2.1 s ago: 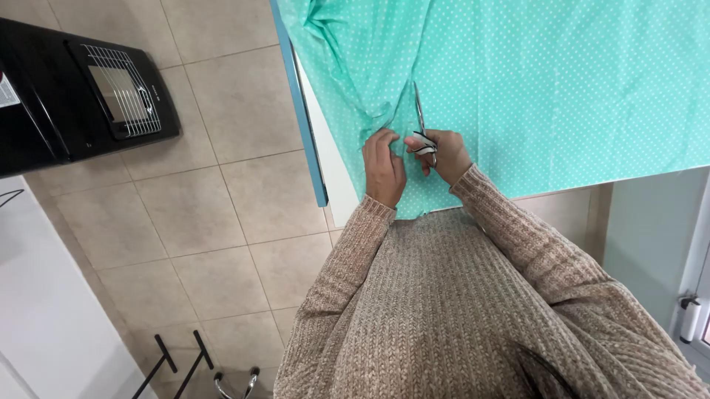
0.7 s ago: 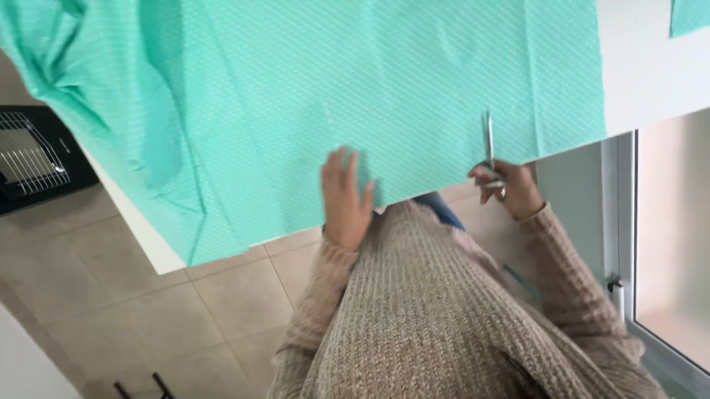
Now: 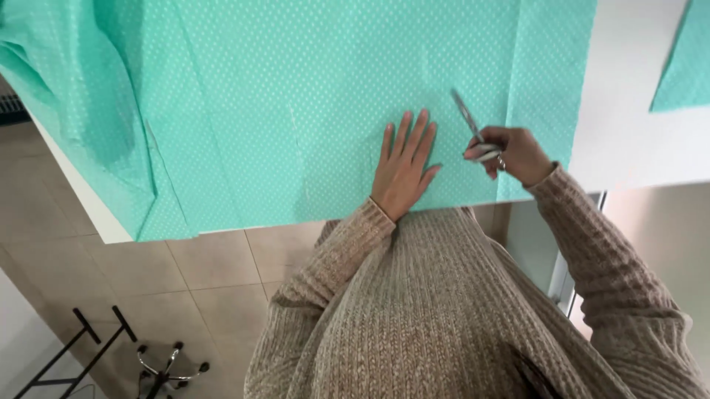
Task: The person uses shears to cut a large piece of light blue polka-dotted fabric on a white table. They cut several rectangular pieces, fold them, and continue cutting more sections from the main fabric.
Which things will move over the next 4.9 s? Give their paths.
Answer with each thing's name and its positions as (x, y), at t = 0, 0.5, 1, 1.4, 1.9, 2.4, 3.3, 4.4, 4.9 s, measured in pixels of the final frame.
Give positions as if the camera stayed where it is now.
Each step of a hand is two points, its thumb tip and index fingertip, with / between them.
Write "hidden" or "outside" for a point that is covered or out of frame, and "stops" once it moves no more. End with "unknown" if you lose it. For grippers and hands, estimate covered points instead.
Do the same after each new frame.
metal shears with striped ribbon: (477, 134) (490, 114) (511, 88) (503, 86) (501, 98) (490, 111) (445, 133) (444, 128) (448, 128)
left hand: (440, 164)/(435, 124) (453, 143)/(439, 111) (457, 146)/(442, 116) (432, 144)/(411, 119) (319, 131)/(301, 108) (393, 126)/(380, 101) (412, 139)/(405, 105) (417, 129)/(401, 101) (421, 135)/(407, 106)
right hand: (480, 162)/(472, 144) (490, 137)/(488, 130) (518, 90)/(516, 104) (514, 88)/(511, 104) (515, 105)/(506, 117) (506, 125)/(495, 130) (427, 155)/(431, 159) (422, 153)/(432, 158) (435, 150)/(440, 153)

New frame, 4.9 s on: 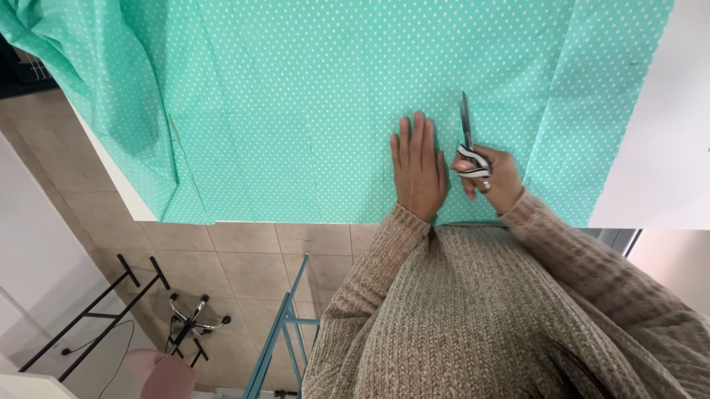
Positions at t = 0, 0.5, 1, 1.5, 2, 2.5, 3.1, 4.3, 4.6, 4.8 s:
metal shears with striped ribbon: (469, 142) (502, 112) (506, 100) (504, 100) (499, 99) (488, 100) (472, 101) (450, 98) (438, 101) (439, 100)
left hand: (441, 149)/(430, 119) (465, 179)/(457, 146) (467, 179)/(460, 146) (469, 178)/(462, 146) (470, 177)/(463, 143) (472, 176)/(464, 142) (475, 175)/(466, 142) stops
right hand: (454, 163)/(458, 166) (518, 121)/(509, 134) (530, 104)/(529, 125) (528, 117)/(524, 126) (520, 111)/(519, 124) (507, 118)/(505, 127) (487, 116)/(489, 128) (466, 115)/(469, 121) (458, 119)/(455, 125) (454, 118)/(455, 123)

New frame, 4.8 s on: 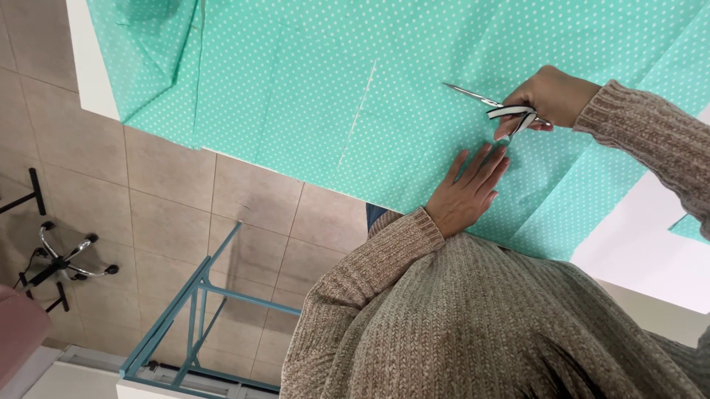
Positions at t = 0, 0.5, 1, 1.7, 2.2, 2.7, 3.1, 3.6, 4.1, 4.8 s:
metal shears with striped ribbon: (498, 105) (488, 100) (480, 94) (466, 87) (459, 81) (450, 76) (444, 73) (590, 48) (593, 152) (633, 160)
light blue polka-dot fabric square: hidden hidden hidden hidden hidden hidden (439, 146) (407, 136) (295, 113) (295, 113)
left hand: (496, 191)/(506, 158) (497, 191)/(507, 157) (500, 192)/(510, 158) (503, 193)/(514, 157) (505, 194)/(515, 157) (506, 193)/(517, 157) (507, 194)/(519, 158) (487, 179)/(489, 143) (449, 154)/(454, 121) (460, 126)/(447, 97)
right hand: (506, 127)/(503, 133) (502, 122)/(494, 125) (490, 119)/(488, 122) (475, 113)/(474, 115) (473, 104)/(468, 108) (463, 100)/(458, 103) (462, 92)/(452, 101) (573, 95)/(583, 76) (568, 171)/(580, 144) (632, 198)/(632, 167)

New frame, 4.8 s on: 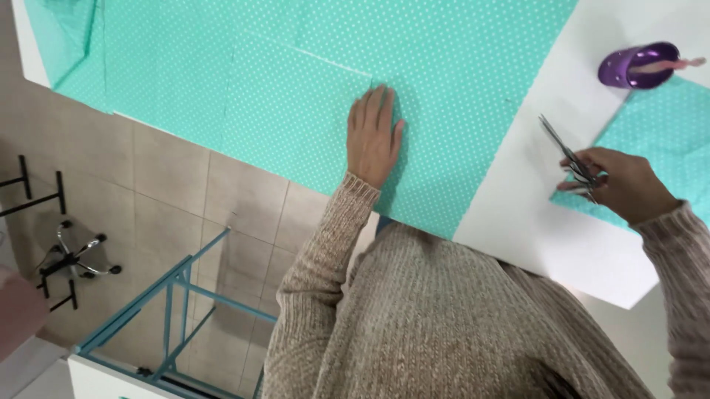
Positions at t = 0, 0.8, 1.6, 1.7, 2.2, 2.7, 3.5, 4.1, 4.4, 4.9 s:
metal shears with striped ribbon: (571, 157) (535, 152) (515, 156) (516, 156) (501, 147) (476, 132) (476, 125) (466, 116) (466, 112) (459, 106)
left hand: (403, 118)/(390, 90) (378, 120)/(385, 96) (421, 142)/(437, 115) (420, 143)/(442, 116) (440, 171)/(438, 139) (441, 169)/(431, 136) (443, 167)/(435, 137) (442, 166)/(436, 143) (441, 166)/(436, 145) (444, 168)/(441, 148)
right hand: (572, 194)/(571, 164) (535, 187)/(535, 159) (518, 189)/(520, 175) (536, 182)/(519, 171) (516, 160)/(502, 162) (494, 146)/(482, 145) (494, 137)/(484, 141) (485, 128)/(478, 129) (481, 125)/(476, 129) (472, 119)/(469, 121)

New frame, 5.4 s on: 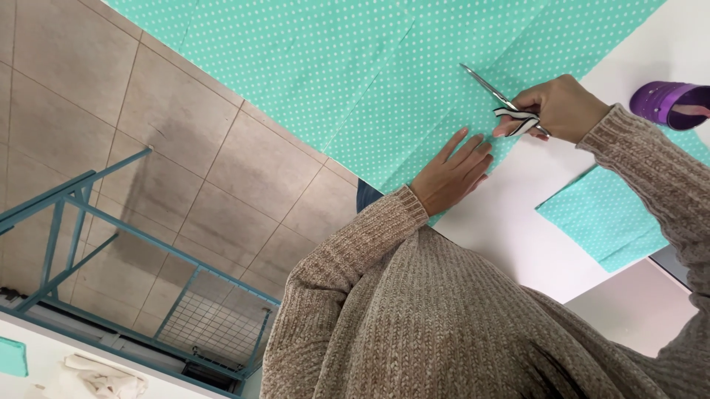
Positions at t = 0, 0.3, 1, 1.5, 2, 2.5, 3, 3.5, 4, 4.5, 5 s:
metal shears with striped ribbon: (507, 102) (507, 99) (489, 86) (490, 81) (485, 69) (479, 62) (480, 59) (491, 73) outside (464, 19) (464, 19)
light blue polka-dot fabric square: (292, 55) (292, 55) (292, 55) (292, 55) (292, 55) (292, 55) (292, 55) (292, 55) (292, 55) (292, 55) (266, 73)
light blue polka-dot fabric square: hidden hidden hidden hidden hidden hidden (451, 130) (454, 133) (439, 137) (426, 164) (411, 167)
left hand: (485, 173)/(492, 153) (487, 172)/(493, 152) (488, 173)/(495, 154) (466, 149)/(461, 113) (468, 148)/(463, 111) (470, 148)/(464, 111) (473, 148)/(467, 111) (475, 148)/(472, 111) (474, 155)/(467, 117) (406, 136)/(398, 101) (326, 97)/(317, 92)
right hand: (525, 122)/(523, 129) (520, 118)/(510, 121) (508, 106)/(497, 102) (507, 106)/(496, 101) (500, 97)/(491, 89) (487, 94)/(488, 85) (485, 86)/(483, 81) (481, 102)/(493, 93) (541, 37)/outside (456, 211)/(474, 191) (423, 235)/(435, 221)

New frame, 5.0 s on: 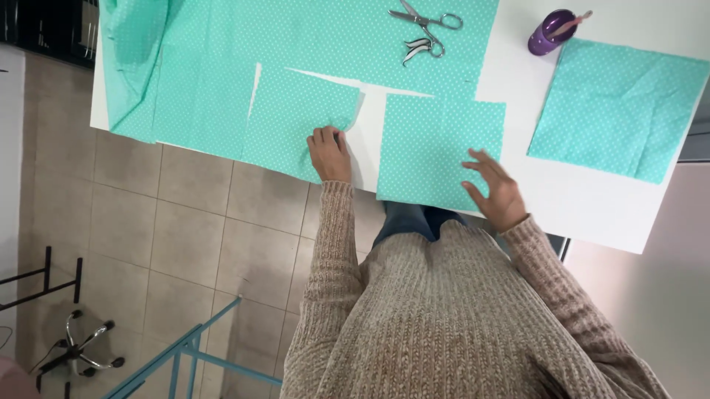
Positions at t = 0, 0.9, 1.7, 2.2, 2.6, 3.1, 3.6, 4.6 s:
light blue polka-dot fabric square: (300, 124) (323, 138) (391, 140) (400, 148) (400, 153) (400, 155) (396, 163) (554, 78)
light blue polka-dot fabric square: (440, 153) (440, 153) (440, 153) (358, 107) (400, 160) (400, 162) (395, 168) (544, 96)
left hand: (344, 134)/(337, 132) (297, 111)/(287, 84) (342, 138)/(342, 115) (355, 145)/(355, 115) (358, 154)/(362, 123) (351, 146)/(354, 116) (357, 133)/(352, 121) (488, 92)/(507, 85)
right hand: (461, 182)/(461, 166) (357, 162)/(366, 150) (428, 176)/(436, 162) (435, 176)/(449, 158) (431, 183)/(449, 164) (432, 188)/(449, 167) (448, 179)/(461, 160) (630, 114)/(630, 109)

